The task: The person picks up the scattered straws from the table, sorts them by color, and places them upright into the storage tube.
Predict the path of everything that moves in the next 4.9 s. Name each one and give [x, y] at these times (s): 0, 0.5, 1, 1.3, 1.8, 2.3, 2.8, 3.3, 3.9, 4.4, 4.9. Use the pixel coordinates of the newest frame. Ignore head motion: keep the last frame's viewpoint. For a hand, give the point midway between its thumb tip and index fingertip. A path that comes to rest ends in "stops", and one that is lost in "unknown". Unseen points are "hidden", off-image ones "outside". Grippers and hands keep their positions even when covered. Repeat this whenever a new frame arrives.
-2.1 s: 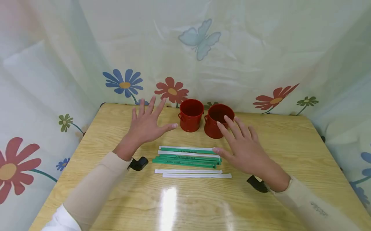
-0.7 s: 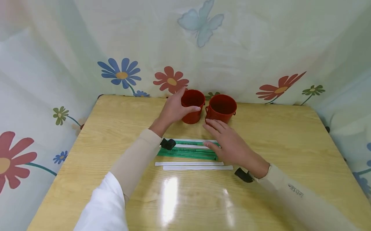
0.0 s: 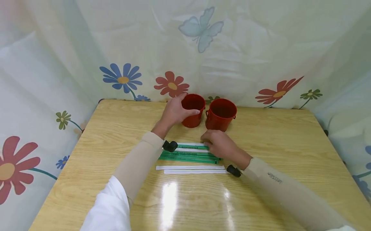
white wrapped straw: [189, 144] [189, 144] [190, 146] [192, 146] [206, 134] [217, 115] [215, 88] [206, 68] [194, 74] [192, 82] [191, 92]
right hand: [210, 142] [209, 145] [209, 149] [218, 149] [227, 144] [223, 131] [219, 108] [211, 87] [201, 89] [200, 95] [199, 98]

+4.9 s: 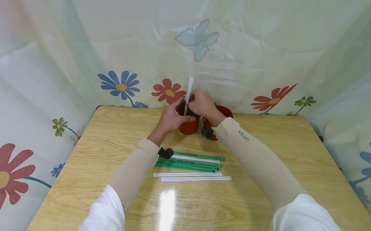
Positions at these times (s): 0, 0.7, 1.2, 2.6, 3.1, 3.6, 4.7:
white wrapped straw: [188, 98] [198, 99] stops
white wrapped straw: [189, 158] [189, 158] [189, 158] [189, 158] [188, 157] [194, 154] [206, 116]
right hand: [195, 104] [202, 111] [206, 143] [207, 160] [208, 162] [219, 158] [219, 132]

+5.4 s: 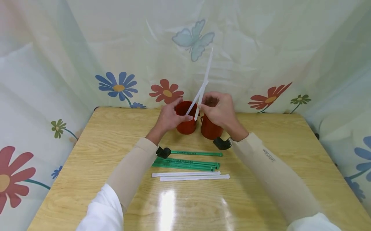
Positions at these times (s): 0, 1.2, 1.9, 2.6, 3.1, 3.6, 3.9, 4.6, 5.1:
white wrapped straw: [204, 83] [201, 89] [198, 99] stops
white wrapped straw: [195, 178] [195, 178] [195, 178] [195, 178] [194, 178] [192, 176] [191, 177] [196, 156] [202, 127]
right hand: [207, 104] [203, 104] [205, 123] [213, 174] [210, 175] [209, 175] [212, 175] [212, 159] [212, 139]

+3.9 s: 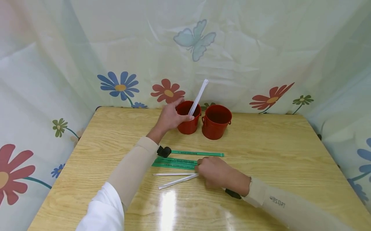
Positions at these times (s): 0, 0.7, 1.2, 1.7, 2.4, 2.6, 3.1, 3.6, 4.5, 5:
white wrapped straw: [192, 177] [197, 156] [203, 127] [208, 100] [211, 80] [209, 79] [204, 87] [201, 98] [203, 101] [203, 101]
right hand: [213, 175] [213, 159] [213, 139] [212, 116] [210, 92] [207, 94] [204, 100] [209, 102] [201, 171] [202, 178]

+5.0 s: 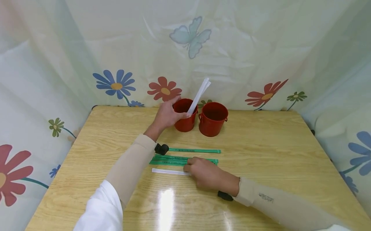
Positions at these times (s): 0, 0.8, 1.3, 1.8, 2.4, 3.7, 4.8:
white wrapped straw: [185, 173] [189, 158] [197, 135] [204, 107] [205, 77] [198, 94] [198, 94]
left hand: [194, 105] [193, 105] [194, 105] [194, 106] [194, 105] [194, 105] [212, 105]
right hand: [200, 174] [209, 165] [208, 145] [211, 120] [209, 89] [210, 109] [207, 155]

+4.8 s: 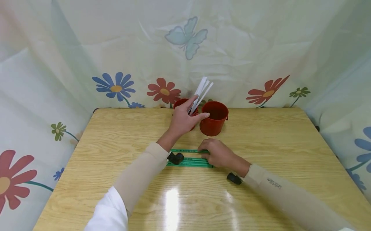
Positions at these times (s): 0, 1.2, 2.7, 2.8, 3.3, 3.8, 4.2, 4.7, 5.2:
green wrapped straw: [191, 151] [198, 158] [239, 94] [239, 89] [230, 84] [215, 95] [212, 97] stops
left hand: [211, 105] [223, 108] stops
right hand: [208, 155] [230, 158] [242, 115] [241, 111] [230, 102] [228, 105] [228, 117] [206, 158] [206, 162]

